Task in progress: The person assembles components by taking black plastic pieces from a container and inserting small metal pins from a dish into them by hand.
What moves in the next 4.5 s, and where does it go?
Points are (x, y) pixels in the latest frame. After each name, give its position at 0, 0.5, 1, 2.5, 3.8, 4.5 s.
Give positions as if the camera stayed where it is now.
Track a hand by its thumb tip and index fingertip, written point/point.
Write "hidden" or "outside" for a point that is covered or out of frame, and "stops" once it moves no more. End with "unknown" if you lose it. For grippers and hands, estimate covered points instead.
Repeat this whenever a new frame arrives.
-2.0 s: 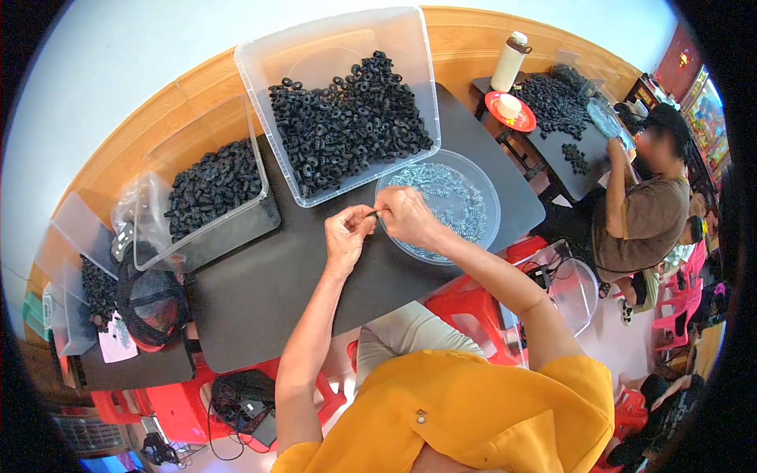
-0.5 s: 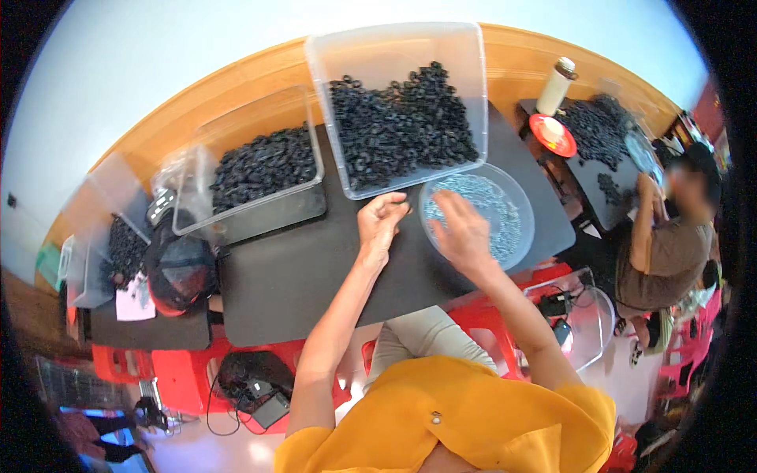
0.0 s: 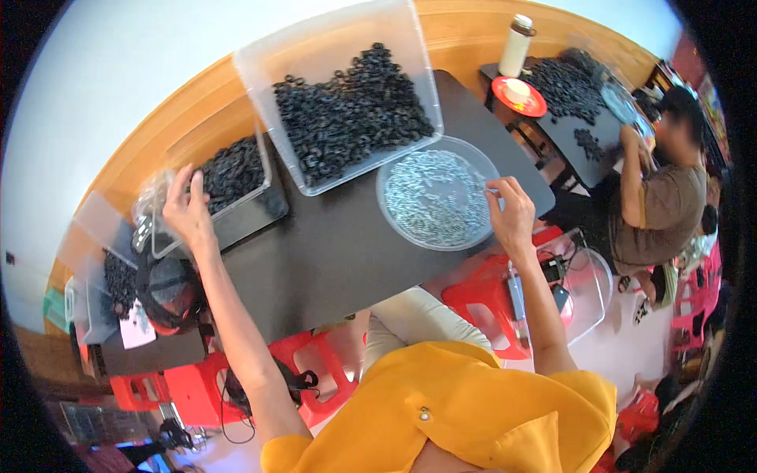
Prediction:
left hand: (199, 174)/(193, 164) (339, 182)/(339, 173) (364, 160)/(368, 147) (368, 197)/(367, 191) (375, 195)/(372, 187) (378, 200)/(376, 191)
right hand: (491, 194)/(493, 187) (455, 181)/(453, 180) (452, 176)/(456, 175) (473, 189)/(470, 185) (397, 188)/(396, 185) (391, 194)/(389, 189)

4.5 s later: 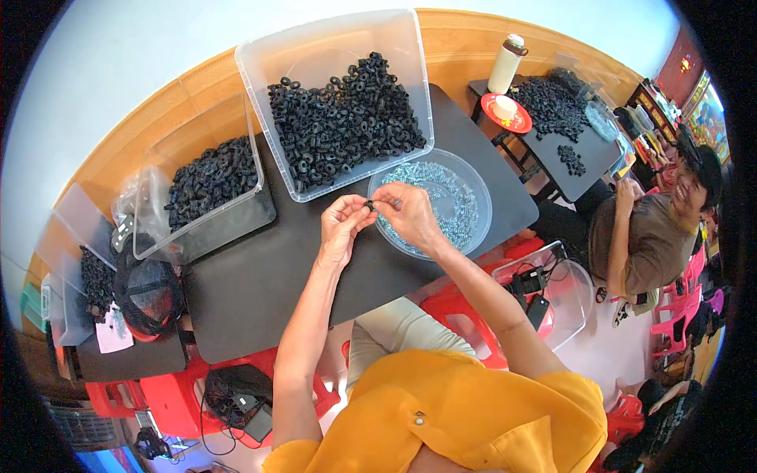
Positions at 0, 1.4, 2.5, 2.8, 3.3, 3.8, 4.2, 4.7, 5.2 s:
right hand: (380, 203)/(378, 198) (376, 147)/(373, 142) (386, 204)/(384, 200) (387, 206)/(387, 203) (373, 206)/(371, 203) (368, 217)/(362, 208) (364, 221)/(357, 210) (367, 217)/(359, 199) (366, 217)/(373, 205)

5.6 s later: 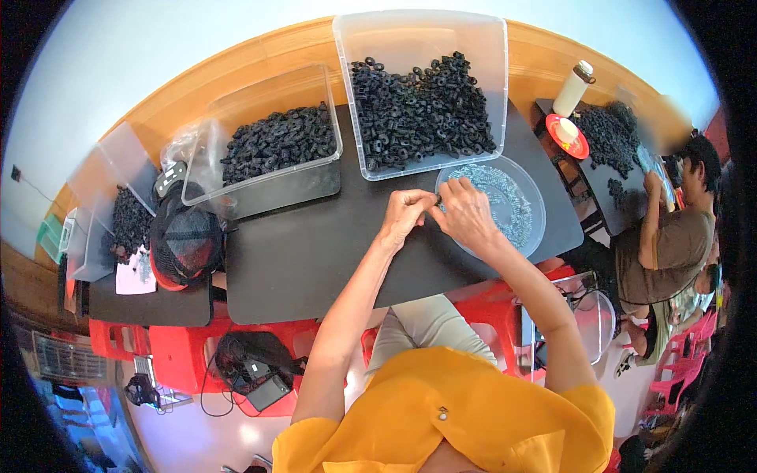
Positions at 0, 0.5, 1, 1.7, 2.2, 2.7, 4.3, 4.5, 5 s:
black plastic piece: (436, 201) (435, 206) (408, 175) hidden hidden hidden hidden hidden hidden
black plastic piece: (436, 201) (435, 206) (408, 175) hidden hidden hidden hidden hidden hidden
black plastic piece: hidden hidden hidden hidden (440, 192) (417, 183) (429, 202) stops
left hand: (433, 198)/(437, 201) (435, 202)/(438, 207) (402, 170)/(402, 167) (345, 160)/(344, 145) (441, 199)/(437, 184) (418, 186)/(418, 176) (431, 209)/(429, 197) stops
right hand: (435, 205)/(448, 199) (435, 209)/(447, 203) (459, 191)/(466, 185) (456, 165)/(454, 157) (447, 198)/(438, 190) (509, 199)/(506, 193) (444, 200)/(444, 196) (441, 201)/(444, 199) (440, 205)/(443, 203)

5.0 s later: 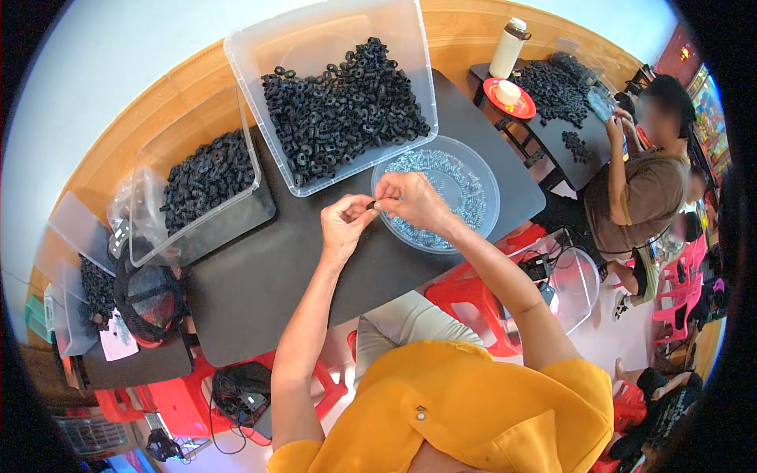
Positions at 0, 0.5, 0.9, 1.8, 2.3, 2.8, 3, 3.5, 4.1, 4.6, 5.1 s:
black plastic piece: (370, 205) (369, 203) (369, 201) (369, 200) (372, 202) (367, 201) (368, 200) (358, 200) (353, 198) (342, 191) (329, 183)
black plastic piece: hidden hidden hidden (374, 198) (376, 200) (368, 199) (369, 200) (359, 199) (353, 198) (342, 191) (329, 183)
left hand: (375, 212)/(372, 201) (372, 208)/(368, 197) (372, 207)/(369, 196) (369, 205)/(366, 194) (371, 205)/(369, 195) (368, 204)/(365, 197) (366, 204)/(365, 196) (360, 202)/(357, 197) (355, 202)/(351, 197) (354, 201)/(351, 195) (321, 188)/(315, 177)
right hand: (381, 205)/(384, 202) (394, 161)/(383, 147) (384, 160)/(384, 153) (380, 195)/(375, 194) (382, 195)/(379, 195) (375, 195)/(375, 192) (377, 196)/(373, 195) (367, 195)/(369, 190) (362, 210)/(358, 194) (364, 210)/(360, 196) (384, 216)/(380, 179)

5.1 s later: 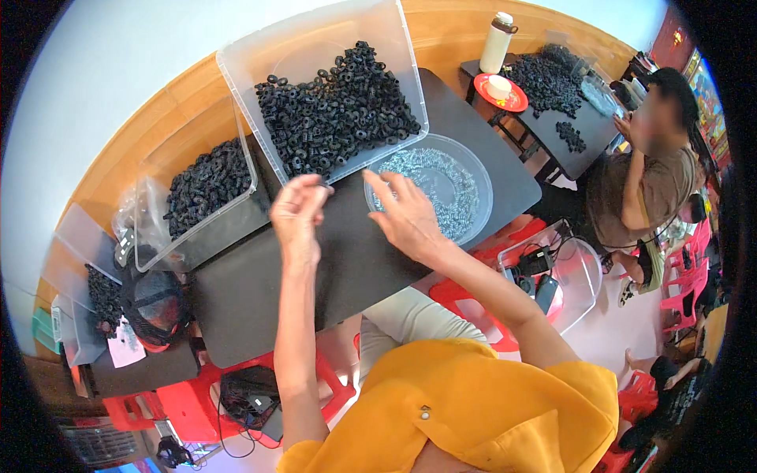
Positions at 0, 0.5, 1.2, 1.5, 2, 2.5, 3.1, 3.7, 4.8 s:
left hand: (317, 188)/(311, 178) (184, 195)/(168, 185) (340, 163)/(346, 153) (340, 164)/(343, 157) (356, 205)/(351, 190) (364, 209)/(359, 199) (366, 207)/(359, 199) (366, 207)/(361, 199) (357, 199)/(355, 192)
right hand: (379, 213)/(374, 177) (457, 213)/(458, 198) (474, 197)/(473, 191) (439, 182)/(439, 179) (431, 174)/(431, 172) (371, 194)/(367, 191) (367, 198)/(367, 194) (336, 139)/(342, 134) (348, 146)/(344, 140)

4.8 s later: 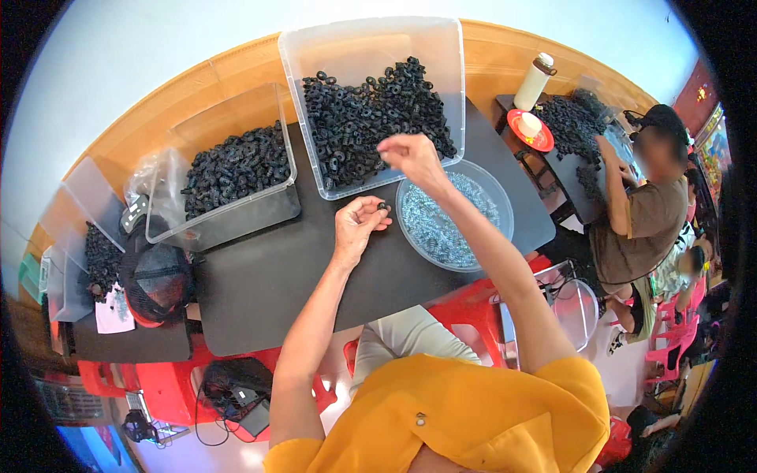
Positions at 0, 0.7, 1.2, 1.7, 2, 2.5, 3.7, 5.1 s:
black plastic piece: (382, 154) (396, 211) (396, 215) (389, 213) (383, 210) hidden hidden hidden
left hand: (386, 210)/(385, 203) (392, 218)/(392, 209) (393, 219)/(395, 213) (389, 219)/(390, 212) (384, 214)/(384, 210) (380, 214)/(379, 211) (192, 171)/(176, 158) (374, 168)/(373, 156)
right hand: (386, 157)/(382, 150) (402, 208)/(397, 207) (402, 211)/(400, 212) (398, 208)/(398, 207) (393, 214)/(390, 204) (387, 219)/(384, 210) (494, 225)/(497, 215) (464, 204)/(459, 201)

